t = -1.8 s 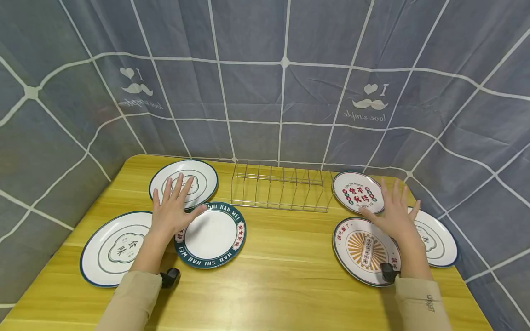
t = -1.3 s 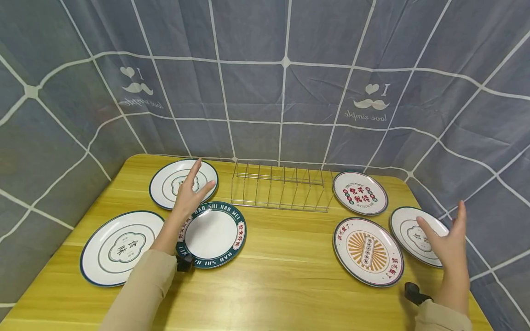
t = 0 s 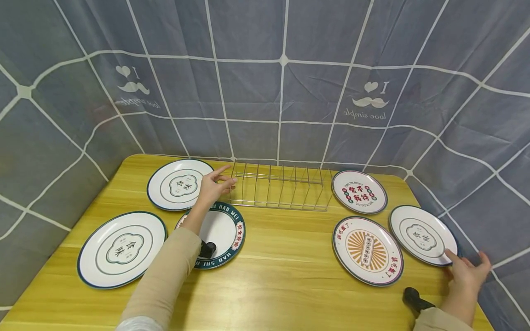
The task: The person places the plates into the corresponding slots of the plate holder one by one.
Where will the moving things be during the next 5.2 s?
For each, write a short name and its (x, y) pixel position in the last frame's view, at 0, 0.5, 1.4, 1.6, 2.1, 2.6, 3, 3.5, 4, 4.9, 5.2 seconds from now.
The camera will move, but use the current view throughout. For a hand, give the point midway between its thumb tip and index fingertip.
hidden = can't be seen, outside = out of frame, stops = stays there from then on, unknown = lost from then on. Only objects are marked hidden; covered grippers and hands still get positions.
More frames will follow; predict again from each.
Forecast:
white plate with thin teal rim and flower emblem: (422, 236) (423, 235) (424, 232) (427, 232) (430, 203) (377, 171) (330, 163) (289, 158) (266, 155) (251, 170) (251, 172)
right hand: (460, 249) (446, 253) (455, 249) (459, 248) (460, 222) (406, 182) (355, 167) (307, 156) (272, 152) (245, 170) (244, 172)

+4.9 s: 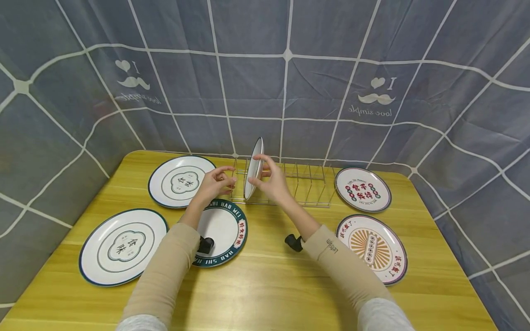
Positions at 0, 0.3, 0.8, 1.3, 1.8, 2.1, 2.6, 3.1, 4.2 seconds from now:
plate with orange sunburst pattern: (372, 249) (372, 249) (372, 249) (372, 249) (372, 249) (372, 249) (372, 249) (373, 251) (372, 201)
right hand: (248, 168) (247, 170) (267, 162) (334, 175) (407, 211) (418, 228) (399, 240) (393, 248) (398, 206)

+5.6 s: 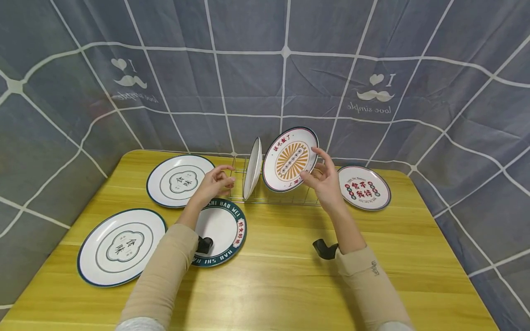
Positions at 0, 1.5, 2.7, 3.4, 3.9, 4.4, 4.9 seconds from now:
plate with orange sunburst pattern: (291, 160) (266, 168) stops
right hand: (304, 160) (259, 172) (375, 166) (392, 194) (381, 198) stops

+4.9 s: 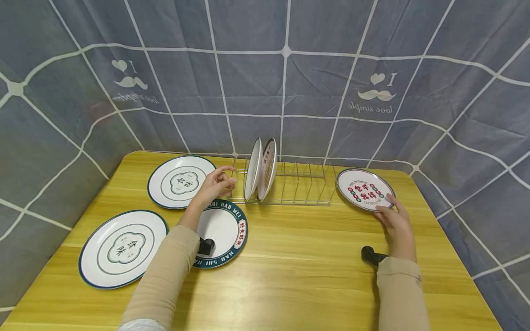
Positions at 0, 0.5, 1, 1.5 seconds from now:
white plate with red Chinese characters: (365, 189) (366, 189) (375, 182) (373, 157)
right hand: (380, 201) (384, 196) (395, 187) (394, 165)

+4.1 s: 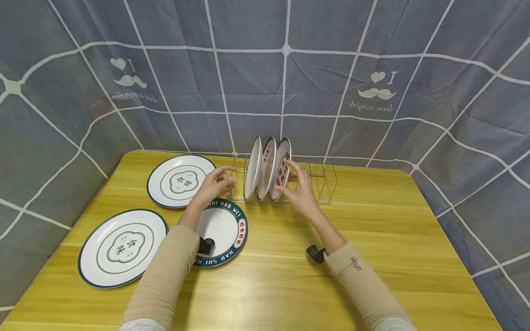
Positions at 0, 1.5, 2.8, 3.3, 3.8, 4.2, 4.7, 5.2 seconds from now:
plate with wide teal lettered rim: (214, 233) (214, 233) (220, 217) (233, 204) (288, 161) (332, 143) (325, 153) (305, 158)
left hand: (233, 174) (185, 210) (190, 210) (201, 199) (216, 182) (223, 176) (231, 175) (233, 174)
right hand: (278, 174) (249, 218) (244, 215) (261, 202) (318, 170) (356, 157) (336, 163) (305, 168)

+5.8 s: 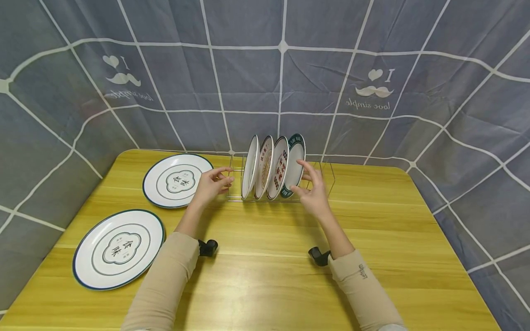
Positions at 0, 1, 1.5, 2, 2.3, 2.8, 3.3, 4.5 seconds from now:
white plate with thin teal rim and flower emblem: (119, 248) (119, 248) (119, 248) (119, 248) (119, 248) (119, 248) (124, 248) (178, 207)
left hand: (230, 174) (228, 175) (187, 181) (123, 203) (87, 221) (61, 241) (83, 248) (145, 217)
right hand: (292, 175) (290, 177) (261, 199) (215, 209) (199, 209) (173, 222) (159, 236) (203, 198)

